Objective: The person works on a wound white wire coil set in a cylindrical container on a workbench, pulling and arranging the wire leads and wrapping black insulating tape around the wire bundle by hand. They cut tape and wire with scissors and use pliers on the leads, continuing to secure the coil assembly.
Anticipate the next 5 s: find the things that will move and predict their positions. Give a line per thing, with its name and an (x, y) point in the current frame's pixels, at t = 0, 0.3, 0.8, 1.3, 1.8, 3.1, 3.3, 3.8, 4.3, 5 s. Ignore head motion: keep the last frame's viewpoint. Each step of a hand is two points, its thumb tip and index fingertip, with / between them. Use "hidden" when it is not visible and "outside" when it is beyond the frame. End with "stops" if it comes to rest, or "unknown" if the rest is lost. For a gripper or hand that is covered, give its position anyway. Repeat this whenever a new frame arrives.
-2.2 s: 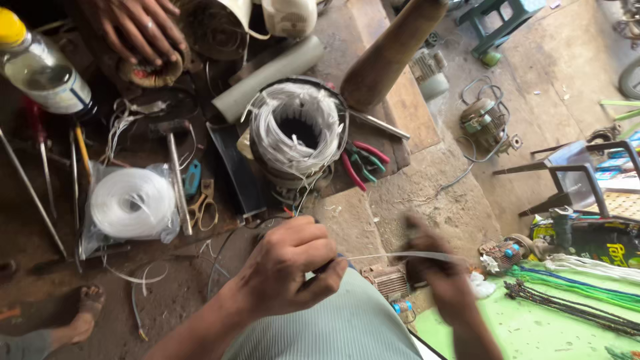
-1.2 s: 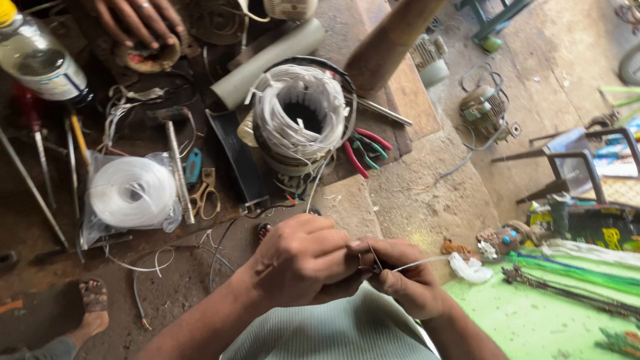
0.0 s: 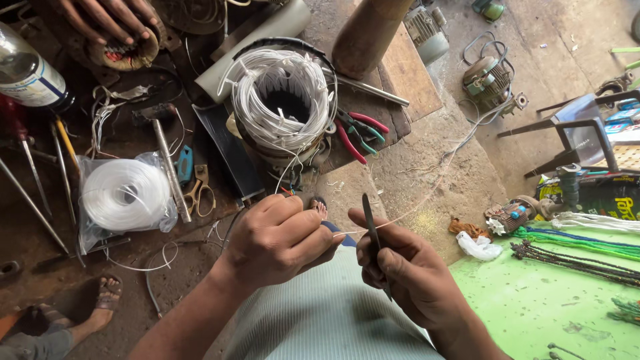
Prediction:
thin metal knife blade: (372, 230) (361, 224) (362, 232) (447, 258) (393, 251) (376, 258) (364, 240) (363, 240) (383, 232) (411, 222)
white coil lead wire: (355, 232) (351, 231) (356, 234) (372, 249) (365, 244) (343, 232) (345, 232) (350, 243) (378, 247) (397, 223)
left hand: (338, 238)/(317, 236) (337, 234)/(319, 235) (341, 237)/(323, 238) (346, 249)/(319, 249) (353, 250)/(327, 251) (334, 237)/(308, 238) (335, 234)/(311, 235) (337, 235)/(322, 242) (362, 245)/(337, 245) (391, 227)/(373, 226)
right hand: (386, 256)/(357, 218) (376, 255)/(348, 224) (374, 259)/(351, 228) (450, 277)/(436, 241) (380, 261)/(370, 224) (382, 276)/(371, 240) (378, 267)/(354, 224) (376, 264)/(358, 238) (519, 266)/(508, 248) (427, 240)/(396, 220)

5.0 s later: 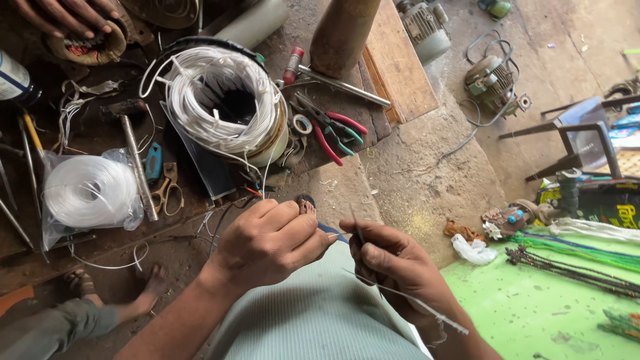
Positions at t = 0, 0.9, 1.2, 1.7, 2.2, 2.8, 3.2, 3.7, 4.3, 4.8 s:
thin metal knife blade: (358, 232) (376, 195) (374, 224) (380, 221) (385, 217) (411, 197) (381, 214) (432, 187) (369, 205) (408, 203)
white coil lead wire: (340, 234) (382, 217) (405, 217) (340, 209) (365, 201) (380, 196) (376, 207) (372, 201) (389, 219) (361, 222)
left hand: (329, 238)/(311, 237) (374, 231)/(351, 233) (351, 246)/(344, 233) (318, 218)/(299, 222) (367, 221)/(336, 230) (359, 213)/(316, 226) (362, 223)/(331, 231) (347, 228)/(315, 239) (369, 235)/(342, 238) (353, 231)/(332, 237)
right hand: (370, 253)/(346, 230) (380, 221)/(357, 181) (402, 228)/(376, 204) (413, 204)/(390, 181) (396, 228)/(366, 208) (427, 210)/(397, 164) (389, 233)/(362, 203) (437, 200)/(416, 186) (382, 223)/(349, 195) (420, 198)/(396, 180)

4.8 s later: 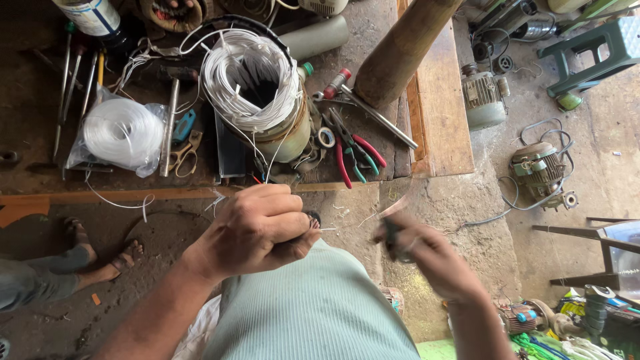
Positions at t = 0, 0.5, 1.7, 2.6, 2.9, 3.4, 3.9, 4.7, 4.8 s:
thin metal knife blade: (390, 236) (371, 249) hidden (407, 226) (427, 237) (490, 255) (373, 241) (372, 247) (365, 216)
white coil lead wire: (330, 229) (346, 241) (321, 229) (337, 210) (365, 229) (386, 233) (357, 214) (340, 225) (356, 226)
left hand: (318, 234)/(297, 233) (335, 246)/(312, 241) (294, 236)/(266, 236) (317, 220)/(299, 214) (353, 232)/(353, 216) (351, 227)/(348, 217) (344, 224)/(345, 210) (335, 229)/(324, 225) (336, 235)/(331, 231)
right hand: (403, 235)/(387, 209) (385, 266)/(365, 242) (388, 240)/(377, 224) (384, 245)/(375, 208) (382, 238)/(382, 231) (440, 245)/(441, 240) (380, 252)/(362, 218) (383, 251)/(369, 228) (370, 238)/(361, 205)

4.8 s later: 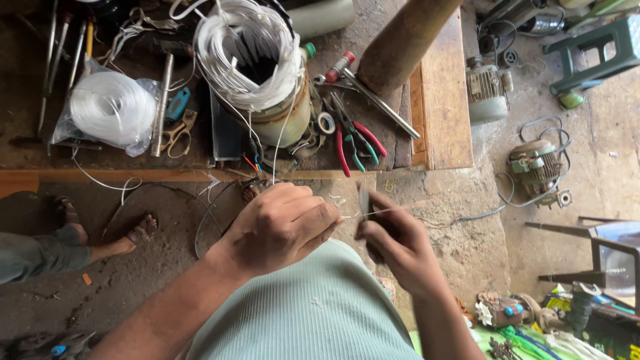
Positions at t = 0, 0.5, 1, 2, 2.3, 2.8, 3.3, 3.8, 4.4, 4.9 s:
thin metal knife blade: (364, 205) (350, 171) (339, 144) hidden hidden hidden hidden hidden hidden hidden
white coil lead wire: (355, 215) (223, 137) (3, 186) (144, 229) (227, 281) (227, 248) (189, 256) (291, 224) (336, 216) (254, 239)
black cable with red, blue and black leads: (253, 164) (253, 164) (253, 164) (253, 164) (253, 164) (258, 180) (172, 250) (223, 228) (233, 203) (248, 216)
left hand: (335, 224)/(329, 219) (215, 162)/(206, 165) outside (195, 311)/(170, 305) (174, 319)/(169, 282) (245, 184)/(244, 174) (84, 323)/(53, 319) (186, 268)/(197, 253) (211, 241)/(218, 233) (220, 264)/(228, 255)
right hand: (368, 228)/(361, 194) (562, 226)/(557, 190) (349, 143)/(341, 132) (277, 220)/(265, 227) (237, 249)/(230, 237) (235, 255)/(241, 242) (229, 268)/(226, 240) (302, 250)/(298, 234) (360, 270)/(359, 248) (267, 272)/(271, 265)

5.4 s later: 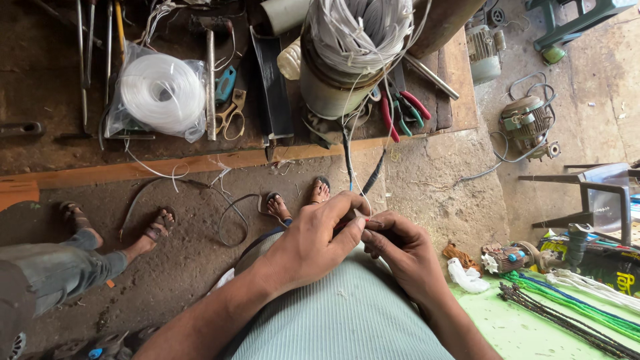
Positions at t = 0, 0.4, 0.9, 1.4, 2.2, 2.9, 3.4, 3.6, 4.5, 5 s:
white coil lead wire: (364, 200) (357, 204) (357, 196) (377, 207) (372, 208) (371, 196) (373, 193) (376, 197) stops
black cable with red, blue and black leads: (354, 182) (348, 185) (348, 183) (360, 184) (367, 184) (369, 174) (374, 170) (379, 174) (388, 174) (381, 176)
left hand: (361, 222)/(362, 211) (356, 224)/(358, 215) (356, 221)/(356, 214) (367, 227)/(370, 215) (371, 225)/(373, 218) (373, 209)/(374, 201) (378, 208)/(378, 196) (382, 211)/(383, 199) stops
right hand: (371, 237)/(366, 231) (360, 253)/(356, 240) (382, 207)/(384, 202) (375, 245)/(367, 252) (384, 245)/(385, 238) (379, 258)/(377, 256) (385, 249)/(382, 244) (414, 201)/(417, 201) (417, 204)/(415, 203) (411, 205)/(408, 203)

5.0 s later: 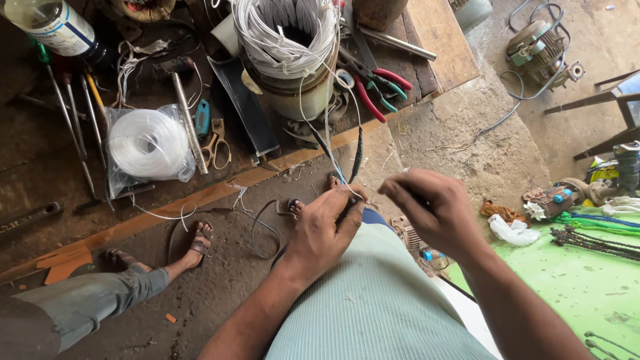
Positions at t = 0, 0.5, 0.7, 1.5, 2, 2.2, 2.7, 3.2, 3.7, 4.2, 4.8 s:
right hand: (390, 191)/(388, 189) (390, 233)/(389, 234) (384, 224)/(380, 215) (369, 239)/(368, 227) (373, 219)/(363, 211) (371, 214)/(366, 211) (375, 213)/(377, 206) (371, 207)/(367, 206) (365, 205)/(364, 204) (375, 213)/(377, 205) (378, 221)/(370, 209)

